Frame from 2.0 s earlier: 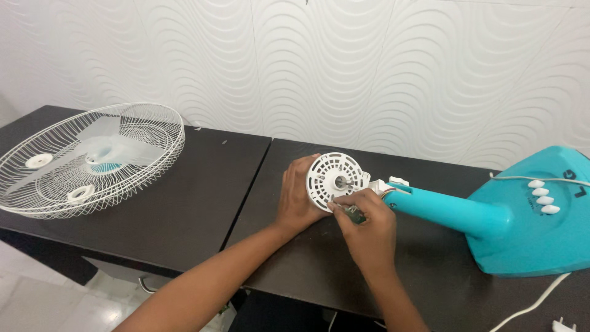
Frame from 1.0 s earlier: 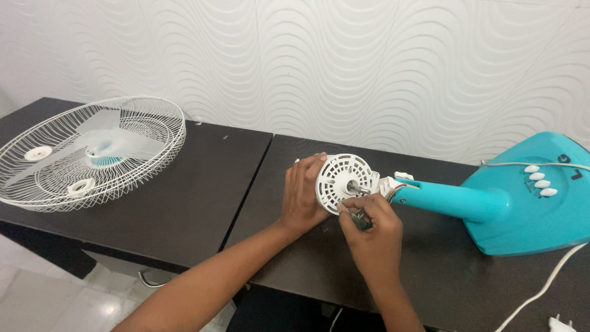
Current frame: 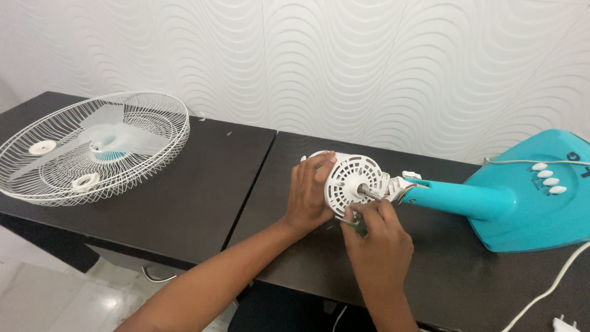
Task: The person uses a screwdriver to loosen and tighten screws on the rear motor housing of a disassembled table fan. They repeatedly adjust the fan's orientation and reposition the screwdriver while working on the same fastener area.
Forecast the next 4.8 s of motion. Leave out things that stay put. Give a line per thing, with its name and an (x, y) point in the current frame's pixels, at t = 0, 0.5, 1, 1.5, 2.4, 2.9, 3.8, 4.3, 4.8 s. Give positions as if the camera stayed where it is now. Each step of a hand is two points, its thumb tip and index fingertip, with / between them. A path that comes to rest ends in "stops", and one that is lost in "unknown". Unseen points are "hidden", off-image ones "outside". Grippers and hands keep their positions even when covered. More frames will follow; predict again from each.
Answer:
turquoise table fan body with white motor housing: (453, 198) (453, 196) (454, 196) (454, 195) (453, 194) (433, 176) (427, 168) stops
small green-handled screwdriver: (356, 224) (357, 224) (363, 233) (372, 231) (382, 219) (368, 190) (367, 186) (370, 180) (369, 180)
left hand: (352, 195)/(333, 157) (356, 198)/(336, 162) (356, 198)/(338, 161) (358, 199)/(336, 162) (357, 201)/(339, 164) (343, 191)/(324, 147) (340, 187)/(316, 140) stops
right hand: (344, 213)/(354, 208) (349, 210)/(356, 203) (347, 214)/(354, 209) (351, 216)/(354, 208) (350, 209)/(353, 206) (343, 189)/(352, 186) (346, 189)/(366, 173) (362, 203)/(360, 187) (355, 201)/(352, 187)

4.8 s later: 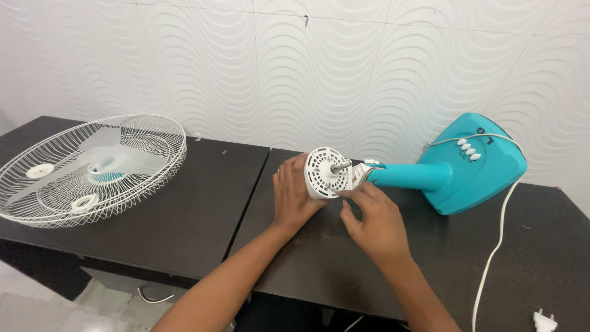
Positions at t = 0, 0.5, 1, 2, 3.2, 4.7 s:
small green-handled screwdriver: (356, 186) (354, 187) (347, 191) (348, 194) (340, 195) (337, 192)
right hand: (345, 205)/(342, 193) (342, 205)/(340, 192) (341, 195)/(343, 192) (340, 194)/(344, 190) (341, 201)/(355, 204) (344, 194)/(349, 192)

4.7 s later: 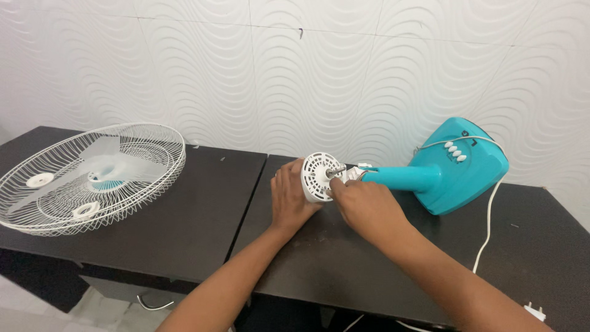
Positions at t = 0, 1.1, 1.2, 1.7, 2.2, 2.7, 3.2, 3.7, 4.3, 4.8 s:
right hand: (338, 194)/(342, 193) (334, 213)/(341, 203) (336, 213)/(340, 207) (336, 215)/(343, 202) (328, 211)/(338, 190) (332, 201)/(348, 210) (334, 203)/(348, 210) (344, 208)/(346, 208) (346, 206)/(347, 202) (347, 204)/(344, 196)

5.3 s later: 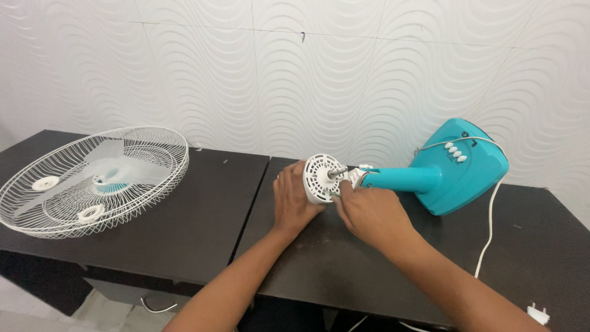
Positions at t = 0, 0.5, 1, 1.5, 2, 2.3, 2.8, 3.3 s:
small green-handled screwdriver: (336, 196) (334, 194) (332, 194) (338, 195) (355, 205) (360, 212) (356, 190) (329, 167)
left hand: (328, 202)/(305, 160) (330, 199)/(304, 160) (327, 201)/(305, 159) (329, 200)/(304, 159) (328, 199)/(301, 155) (329, 197)/(292, 149) (328, 195)/(296, 151) (324, 196)/(299, 155)
right hand: (338, 201)/(351, 198) (340, 200)/(351, 202) (349, 208)/(347, 203) (341, 197)/(357, 210) (362, 207)/(363, 220) (368, 215)/(363, 229) (356, 204)/(342, 193) (315, 182)/(322, 178)

